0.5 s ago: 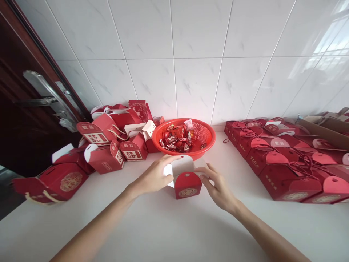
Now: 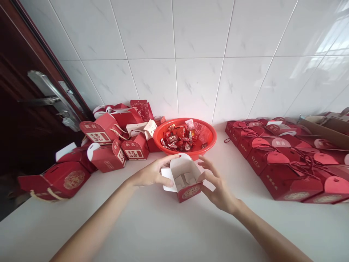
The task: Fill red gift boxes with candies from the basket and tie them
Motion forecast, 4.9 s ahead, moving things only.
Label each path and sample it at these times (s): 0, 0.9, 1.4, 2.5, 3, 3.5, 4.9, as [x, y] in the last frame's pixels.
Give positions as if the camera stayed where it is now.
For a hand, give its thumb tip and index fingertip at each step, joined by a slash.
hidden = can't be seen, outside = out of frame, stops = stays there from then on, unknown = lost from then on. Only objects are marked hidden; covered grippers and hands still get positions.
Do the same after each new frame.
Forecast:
left hand: [173, 185]/[182, 156] [175, 178]/[178, 157] [178, 155]/[181, 144] [188, 131]/[188, 135] [190, 131]/[193, 130] unknown
right hand: [200, 182]/[198, 185] [196, 183]/[196, 178] [201, 134]/[198, 137] [204, 128]/[202, 128] [204, 128]/[204, 126] [204, 128]/[204, 126] [195, 133]/[195, 130]

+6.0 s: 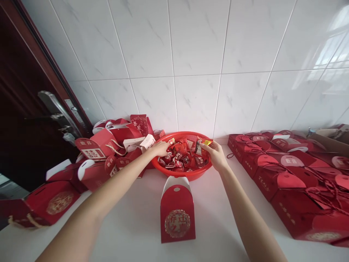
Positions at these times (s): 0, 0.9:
left hand: [170, 157]/[169, 153] [181, 155]/[180, 154]

